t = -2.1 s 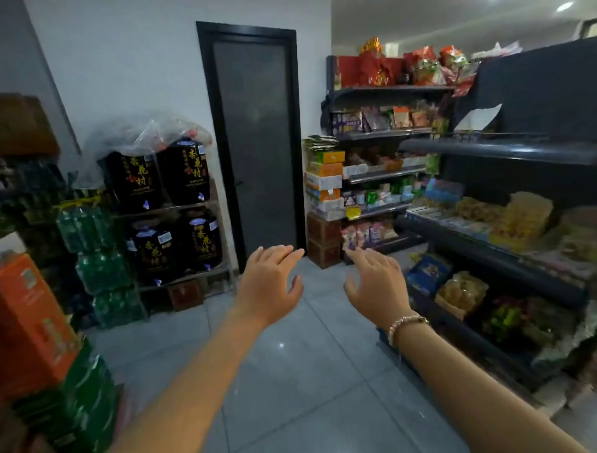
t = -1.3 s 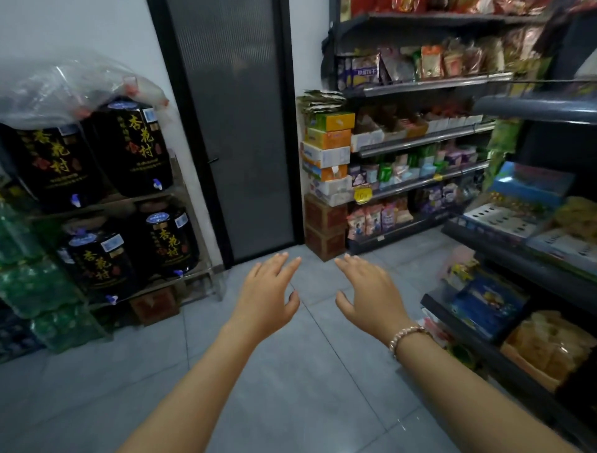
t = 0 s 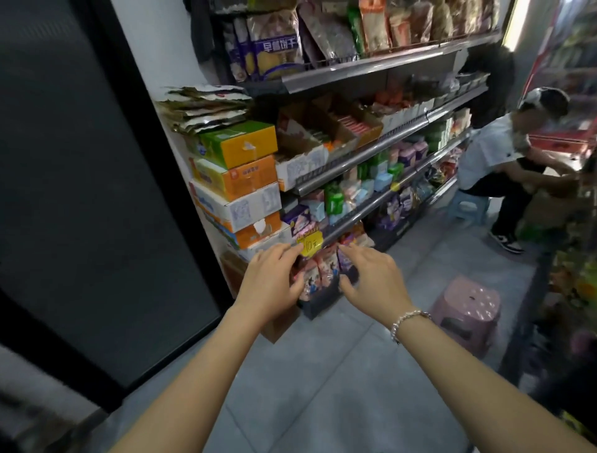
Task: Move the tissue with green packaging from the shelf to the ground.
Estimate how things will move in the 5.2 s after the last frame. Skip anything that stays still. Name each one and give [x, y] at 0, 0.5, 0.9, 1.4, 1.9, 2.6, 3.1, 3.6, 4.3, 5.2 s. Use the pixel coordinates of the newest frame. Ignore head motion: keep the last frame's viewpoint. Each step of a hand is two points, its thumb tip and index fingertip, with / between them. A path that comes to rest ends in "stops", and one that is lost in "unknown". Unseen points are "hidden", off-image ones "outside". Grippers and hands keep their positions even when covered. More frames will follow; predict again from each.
green tissue pack with cross logo: [334, 200] [334, 200] [334, 200] [334, 200] [334, 200] [334, 200] [336, 195] [354, 194] [381, 235] [372, 271]
left hand: [302, 271]/[301, 241] [356, 179]/[354, 164] [374, 153]/[374, 143] [382, 141]/[383, 133] [377, 154]/[371, 149] [357, 184]/[349, 184] [343, 194]/[331, 192] [353, 191]/[345, 188] [376, 233]/[369, 236] [370, 271]/[366, 272]
right hand: [344, 277]/[342, 251] [381, 191]/[380, 175] [393, 160]/[393, 151] [394, 142]/[393, 133] [383, 147]/[376, 144] [364, 182]/[356, 181] [349, 191]/[344, 189] [358, 192]/[353, 184] [381, 221]/[381, 227] [379, 268]/[381, 264]

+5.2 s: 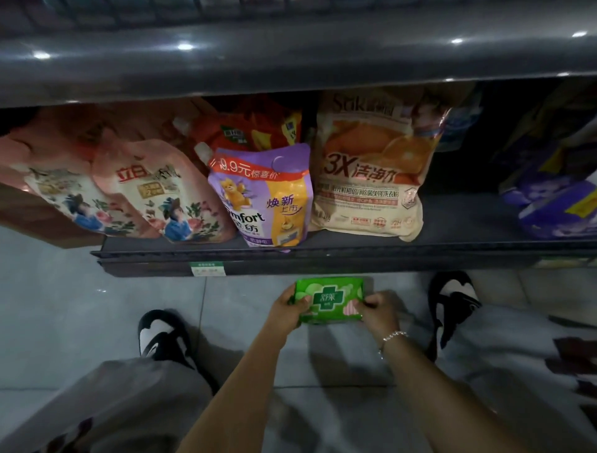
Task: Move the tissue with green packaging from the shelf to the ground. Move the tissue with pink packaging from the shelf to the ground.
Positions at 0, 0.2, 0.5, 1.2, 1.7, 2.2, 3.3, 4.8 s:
pink and teal tissue pack: hidden hidden hidden hidden hidden hidden [314, 238] [261, 301]
left hand: [309, 300]/[306, 287] [310, 305]/[306, 291] [312, 300]/[306, 294] [328, 179]/[324, 139] unknown
right hand: [355, 307]/[359, 310] [354, 309]/[354, 322] [349, 303]/[357, 310] [398, 197]/[417, 137] unknown

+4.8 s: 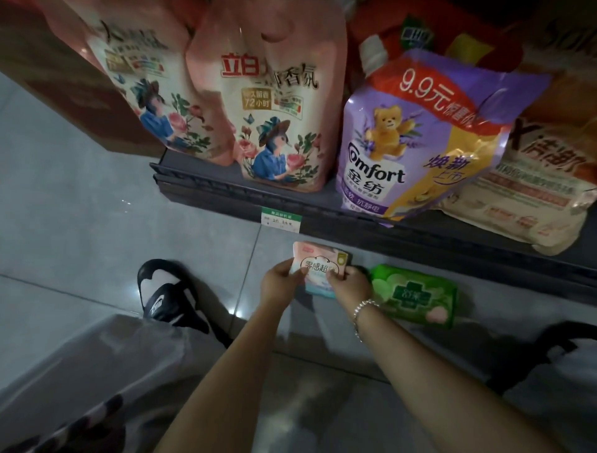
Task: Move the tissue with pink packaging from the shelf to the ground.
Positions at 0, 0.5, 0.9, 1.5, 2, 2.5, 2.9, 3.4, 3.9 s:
pink and teal tissue pack: hidden hidden hidden hidden hidden hidden hidden [340, 285] [308, 316]
left hand: [305, 271]/[303, 264] [308, 262]/[295, 253] [399, 196]/[401, 195] unknown
right hand: [327, 272]/[332, 277] [331, 271]/[338, 274] [491, 220]/[490, 194] unknown

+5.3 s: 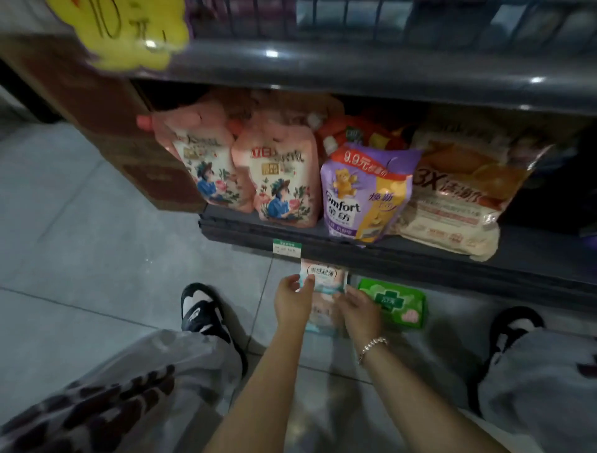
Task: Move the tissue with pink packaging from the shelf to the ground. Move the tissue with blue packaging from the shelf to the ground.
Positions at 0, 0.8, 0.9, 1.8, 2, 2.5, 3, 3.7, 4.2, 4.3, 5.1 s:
pink and teal tissue pack: outside outside outside outside outside outside hidden hidden [350, 252] [327, 279] [307, 355]
pink and teal tissue pack: outside outside outside outside outside outside outside outside [337, 306] [323, 327] hidden
left hand: [310, 276]/[298, 278] outside outside outside outside outside outside unknown
right hand: [333, 294]/[339, 291] outside outside outside outside outside outside unknown

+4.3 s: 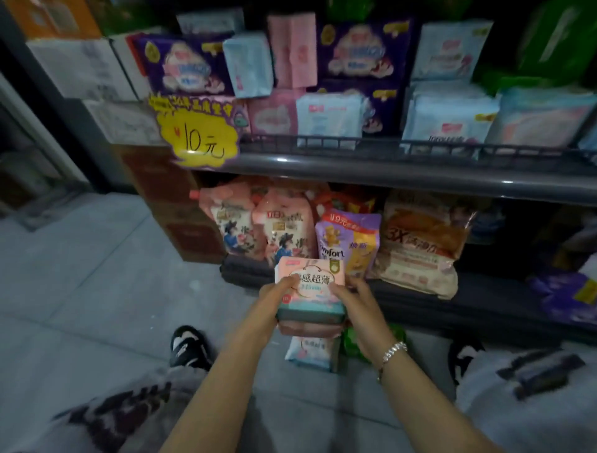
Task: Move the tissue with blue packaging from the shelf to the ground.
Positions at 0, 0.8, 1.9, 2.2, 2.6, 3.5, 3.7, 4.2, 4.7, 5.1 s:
pink and teal tissue pack: [311, 286] [303, 382] [311, 336] [316, 320] [316, 317] [321, 319] stops
pink and teal tissue pack: [311, 328] hidden [309, 388] stops
light blue tissue pack: [450, 124] [450, 124] [450, 124] [450, 124] [450, 124] [450, 124] [450, 124] [457, 97] [475, 171] [453, 290]
left hand: [303, 280]/[305, 286] [297, 370]/[288, 374] [299, 327]/[298, 331] [305, 316]/[305, 315] [309, 314]/[304, 312] [416, 153]/[407, 140] [450, 107]/[440, 88] [442, 104]/[411, 68] [454, 163]/[444, 150] [445, 284]/[441, 276]
right hand: [327, 283]/[335, 276] [310, 376]/[318, 376] [318, 343]/[325, 333] [320, 329]/[329, 321] [322, 326]/[333, 316] [440, 169]/[457, 135] [466, 138]/[487, 105] [466, 115]/[497, 78] [503, 157]/[530, 125] [473, 289]/[483, 272]

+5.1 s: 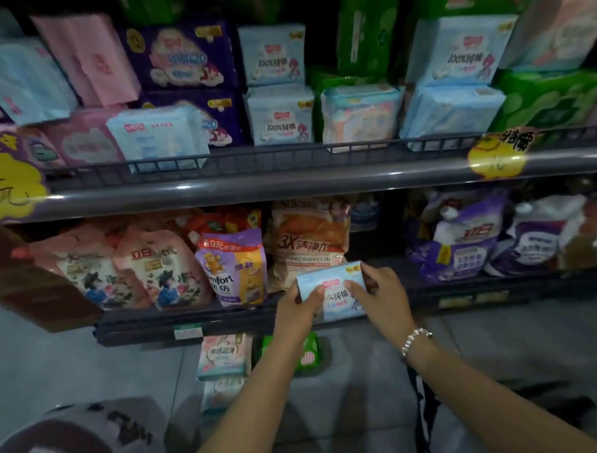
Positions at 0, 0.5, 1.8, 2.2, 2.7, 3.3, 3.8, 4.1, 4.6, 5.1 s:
light blue tissue pack: [332, 291] [351, 345] [353, 353] stops
pink and teal tissue pack: [361, 117] [361, 117] [361, 117] [361, 117] [360, 112] [358, 96] [372, 104] [375, 99] [378, 176] [356, 318]
light blue tissue pack: [281, 116] [281, 116] [281, 116] [281, 116] [281, 116] [281, 116] [293, 115] [290, 103] [267, 189] [281, 354]
left hand: [322, 288]/[319, 280] [341, 338]/[337, 339] [330, 274]/[325, 254] [330, 148]/[327, 129] [359, 105]/[322, 84] [342, 62]/[338, 56] [294, 104]/[269, 89] [291, 101]/[268, 79] [263, 148]/[227, 130] [279, 330]/[269, 340]
right hand: [347, 285]/[355, 266] [357, 347]/[367, 336] [358, 268]/[358, 250] [359, 168]/[368, 132] [360, 133]/[388, 99] [363, 96]/[386, 70] [368, 97]/[408, 75] [374, 91]/[411, 78] [387, 170]/[413, 167] [355, 314]/[378, 307]

